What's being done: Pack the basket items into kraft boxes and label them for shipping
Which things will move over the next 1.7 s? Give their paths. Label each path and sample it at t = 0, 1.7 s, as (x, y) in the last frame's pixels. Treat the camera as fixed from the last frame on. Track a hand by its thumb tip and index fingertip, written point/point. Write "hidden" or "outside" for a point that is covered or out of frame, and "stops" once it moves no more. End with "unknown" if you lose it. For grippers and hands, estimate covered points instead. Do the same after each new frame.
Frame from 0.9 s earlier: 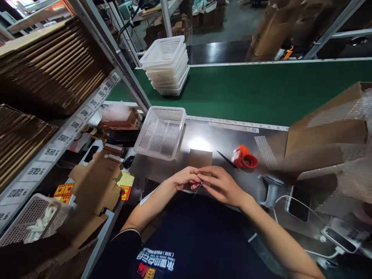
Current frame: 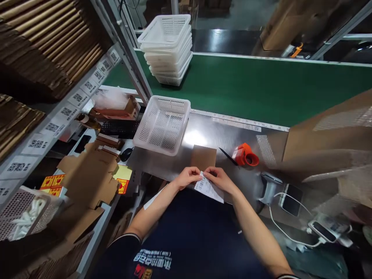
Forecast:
white shipping label: (209, 188) (201, 162)
right hand: (202, 172)/(204, 176) (208, 152)/(209, 153)

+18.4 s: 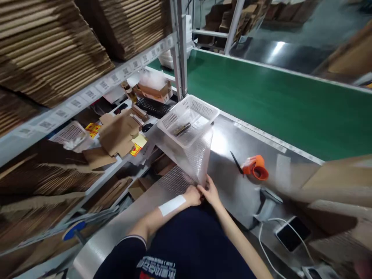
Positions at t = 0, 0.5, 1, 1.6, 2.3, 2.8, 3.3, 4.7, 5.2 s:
bubble wrap roll: (93, 257) (112, 255) (99, 254) (102, 258) (101, 256) (101, 258) (101, 257) hidden hidden
right hand: (199, 185)/(202, 176) (220, 151)/(222, 152) (239, 143)/(238, 141) (208, 179)/(200, 175) (222, 165)/(223, 163) (222, 160)/(224, 163) (222, 160)/(226, 164) unknown

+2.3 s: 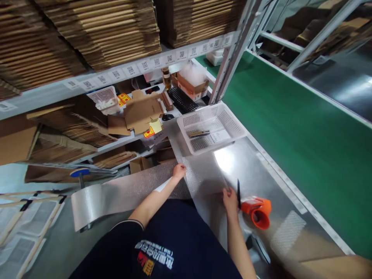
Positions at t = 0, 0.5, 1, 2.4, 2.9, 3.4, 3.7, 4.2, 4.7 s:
bubble wrap roll: (88, 205) (88, 206) (88, 206) hidden hidden hidden hidden (90, 193) (90, 193)
black utility knife: (239, 194) (239, 194) (239, 194) (239, 194) (239, 194) (241, 191) (240, 197) (193, 169) (190, 166)

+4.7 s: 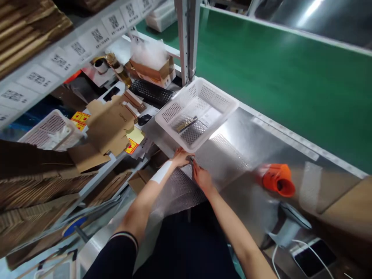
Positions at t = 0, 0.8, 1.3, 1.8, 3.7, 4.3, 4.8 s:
bubble wrap roll: (93, 252) hidden hidden hidden (81, 278) (91, 269) (86, 269)
black utility knife: (192, 164) (191, 163) (201, 177) (223, 208) (213, 168) (213, 169) (223, 176)
left hand: (187, 162)/(194, 156) (188, 161)/(193, 156) (188, 162)/(193, 156) (187, 162)/(193, 156) (180, 177)/(176, 179) (142, 204)/(143, 208) unknown
right hand: (194, 168)/(193, 160) (195, 170)/(193, 161) (206, 187)/(203, 178) (229, 220)/(224, 207) (205, 173)/(212, 162) (206, 172)/(212, 162) (211, 183)/(220, 174)

